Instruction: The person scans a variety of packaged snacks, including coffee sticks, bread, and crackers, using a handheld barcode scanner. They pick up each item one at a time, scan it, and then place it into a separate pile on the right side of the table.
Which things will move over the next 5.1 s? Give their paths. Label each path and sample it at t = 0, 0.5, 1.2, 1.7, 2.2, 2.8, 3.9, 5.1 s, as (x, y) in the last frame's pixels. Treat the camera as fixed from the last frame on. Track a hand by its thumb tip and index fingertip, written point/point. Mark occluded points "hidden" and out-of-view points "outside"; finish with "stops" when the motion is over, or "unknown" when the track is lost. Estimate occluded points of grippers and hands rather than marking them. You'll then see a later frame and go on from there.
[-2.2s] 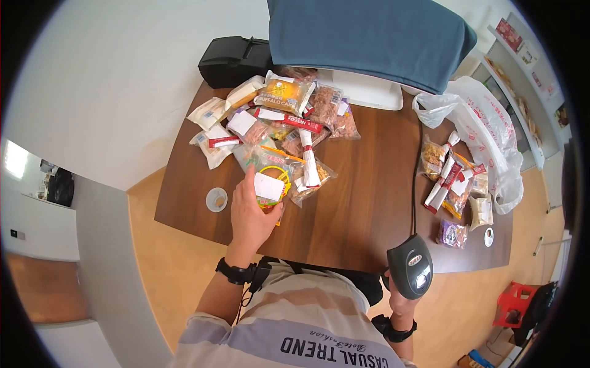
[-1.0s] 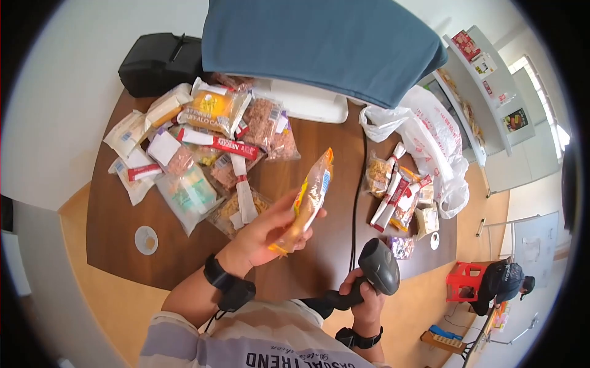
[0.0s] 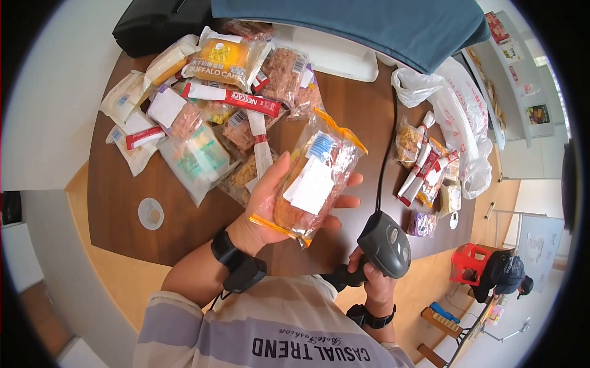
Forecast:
handheld barcode scanner: (384, 246) (376, 247) stops
left hand: (282, 146)/(342, 154) (285, 148)/(340, 154) (291, 155)/(337, 155) (295, 159)/(338, 158) (296, 158)/(340, 160) unknown
right hand: (363, 266)/(364, 241) (352, 267)/(359, 236) (347, 267)/(355, 236) (347, 267)/(356, 235) (346, 267)/(355, 235) (347, 267)/(356, 235) (348, 269)/(354, 240) (347, 264)/(358, 233)

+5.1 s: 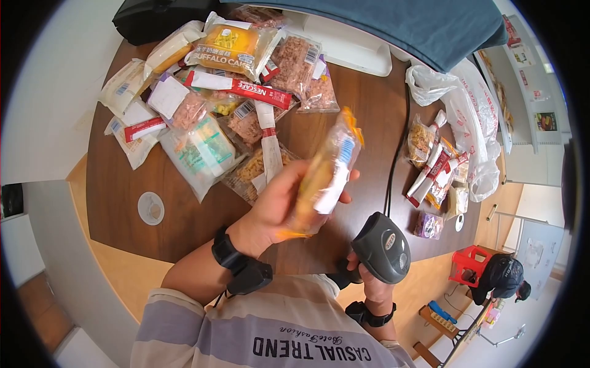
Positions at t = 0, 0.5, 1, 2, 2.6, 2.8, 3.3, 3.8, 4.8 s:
handheld barcode scanner: (382, 248) (397, 250) (402, 251) (405, 250) (423, 241) (423, 239) (423, 241) (422, 242) (422, 234)
orange-edged bread packet: (326, 175) (338, 179) (341, 187) (342, 188) (340, 190) (342, 189) (411, 147) (444, 142) (444, 142)
left hand: (310, 152)/(347, 155) (335, 174)/(339, 159) (333, 172)/(338, 159) (340, 180)/(339, 160) (348, 189)/(343, 161) (355, 189)/(347, 160) (439, 152)/(433, 127) (453, 158)/(452, 128) (290, 172)/(290, 119)
right hand: (354, 266)/(367, 234) (370, 262)/(372, 247) (375, 262)/(376, 246) (386, 262)/(378, 244) (414, 257)/(403, 246) (417, 255)/(405, 245) (418, 259)/(407, 247) (419, 258)/(408, 248) (419, 253)/(407, 243)

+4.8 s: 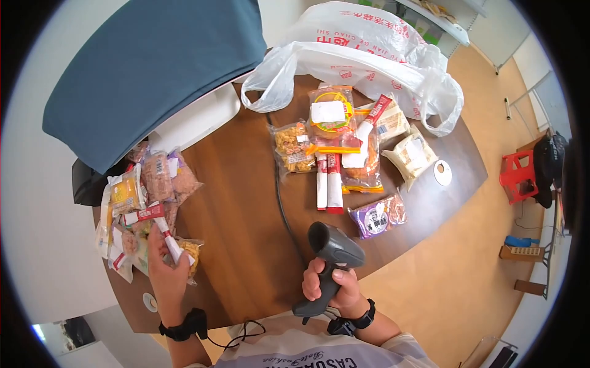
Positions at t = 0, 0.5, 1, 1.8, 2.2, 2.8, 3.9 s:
handheld barcode scanner: (336, 247) (333, 247) (327, 250) (272, 279) (294, 264) (319, 282) (311, 275)
white-covered coffee stick: (171, 241) (149, 234) (235, 215) (245, 216) (251, 224) (332, 176) (334, 172)
red Nescafe coffee stick: (143, 215) (143, 215) (143, 215) (143, 215) (143, 215) (143, 215) (204, 216)
left hand: (181, 255)/(157, 226) (155, 252)/(141, 235) (216, 226)/(243, 223) (206, 230)/(238, 222) (225, 241)/(241, 227) (299, 197)/(308, 161) (187, 226)/(185, 218)
right hand: (336, 273)/(318, 266) (335, 271)/(316, 265) (328, 273)/(312, 265) (269, 304)/(269, 287) (291, 291)/(280, 275) (332, 305)/(311, 303) (322, 295)/(301, 295)

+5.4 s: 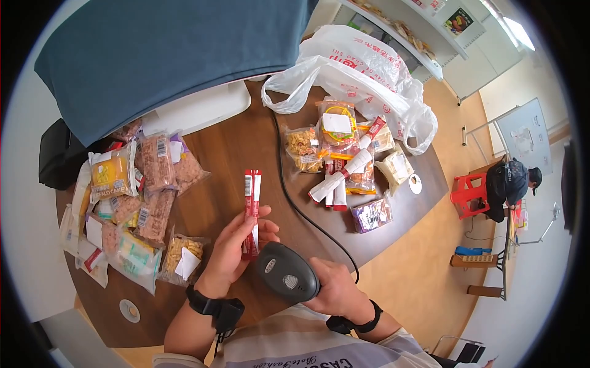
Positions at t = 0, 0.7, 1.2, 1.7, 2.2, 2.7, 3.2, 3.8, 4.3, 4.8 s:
handheld barcode scanner: (288, 272) (293, 275) (336, 305) (346, 297) (355, 258) (350, 248) (330, 262) (271, 277) stops
red Nescafe coffee stick: (252, 213) (247, 211) (335, 159) (336, 150) stops
clear packet of yellow crackers: (183, 259) (183, 259) (183, 259) (183, 259) (190, 260) (208, 245) (235, 239) (219, 237) stops
left hand: (251, 216)/(266, 209) (251, 215)/(267, 208) (350, 190)/(351, 173) (278, 246)/(280, 210) (209, 290)/(188, 251) (221, 259)/(201, 234) (222, 245)/(236, 211) (192, 226)/(215, 204) (191, 228)/(215, 204) (184, 223)/(216, 205)
right hand: (295, 291)/(306, 276) (301, 293)/(311, 279) (330, 314)/(335, 296) (339, 309)/(343, 289) (341, 281)/(336, 263) (346, 270)/(330, 258) (318, 284)/(314, 266) (277, 296)/(282, 277) (272, 295)/(276, 275) (274, 296)/(282, 276)

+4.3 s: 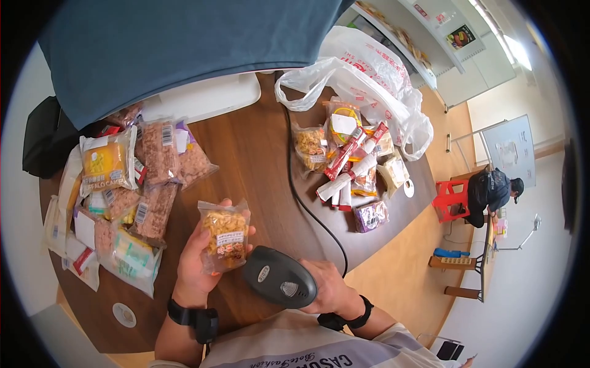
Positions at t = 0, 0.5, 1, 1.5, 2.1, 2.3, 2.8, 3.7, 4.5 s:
handheld barcode scanner: (279, 277) (282, 275) (292, 299) (386, 252) (374, 244) (377, 243) (372, 238) (365, 235) (299, 300)
clear packet of yellow crackers: (224, 236) (222, 236) (251, 228) (335, 160) (382, 146) (383, 155) stops
yellow Buffalo cake packet: (109, 162) (109, 162) (109, 162) (109, 162) (109, 162) (109, 162) (119, 160) (199, 231) (214, 260)
left hand: (204, 228)/(226, 201) (197, 222)/(228, 202) (260, 218)/(263, 195) (380, 175)/(366, 140) (403, 165)/(396, 138) (359, 168)/(356, 135) (113, 184)/(125, 127) (180, 231)/(203, 195) (180, 236)/(230, 215)
right hand: (287, 295)/(292, 275) (289, 295)/(296, 275) (304, 311)/(302, 289) (388, 275)/(366, 264) (374, 264)/(357, 261) (379, 262)/(361, 259) (374, 259)/(356, 256) (368, 253)/(352, 252) (296, 325)/(292, 300)

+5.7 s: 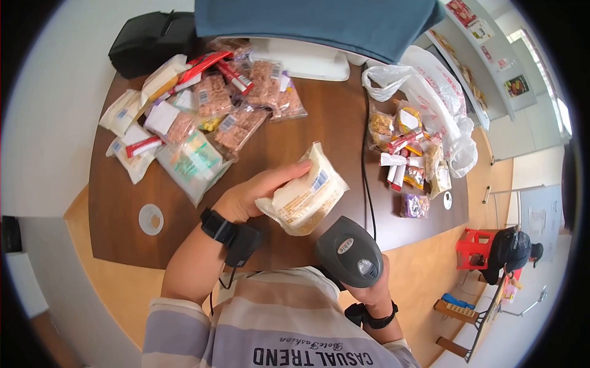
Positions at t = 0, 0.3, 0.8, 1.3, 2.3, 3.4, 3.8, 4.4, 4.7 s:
handheld barcode scanner: (349, 252) (344, 256) (403, 215) (403, 218) (399, 213) (368, 221) (352, 225) (375, 211) (370, 205)
yellow Buffalo cake packet: (304, 191) (300, 195) (349, 147) (420, 133) stops
purple packet of brown crisp snack: (265, 84) (265, 84) (265, 84) (265, 84) (338, 113) (311, 152) (316, 156) (309, 152) (311, 152)
left hand: (303, 163)/(321, 176) (305, 170)/(320, 183) (371, 133)/(372, 134) (440, 152)/(432, 128) (333, 136)/(347, 83) (287, 138)/(324, 146) (294, 150)/(323, 148) (315, 180)/(303, 127) (312, 178)/(307, 131)
right hand: (339, 276)/(345, 245) (337, 276)/(343, 242) (403, 235)/(388, 229) (403, 239)/(388, 236) (401, 233)/(387, 229) (360, 244)/(357, 223) (342, 247)/(350, 217) (362, 233)/(353, 221) (366, 226)/(354, 220)

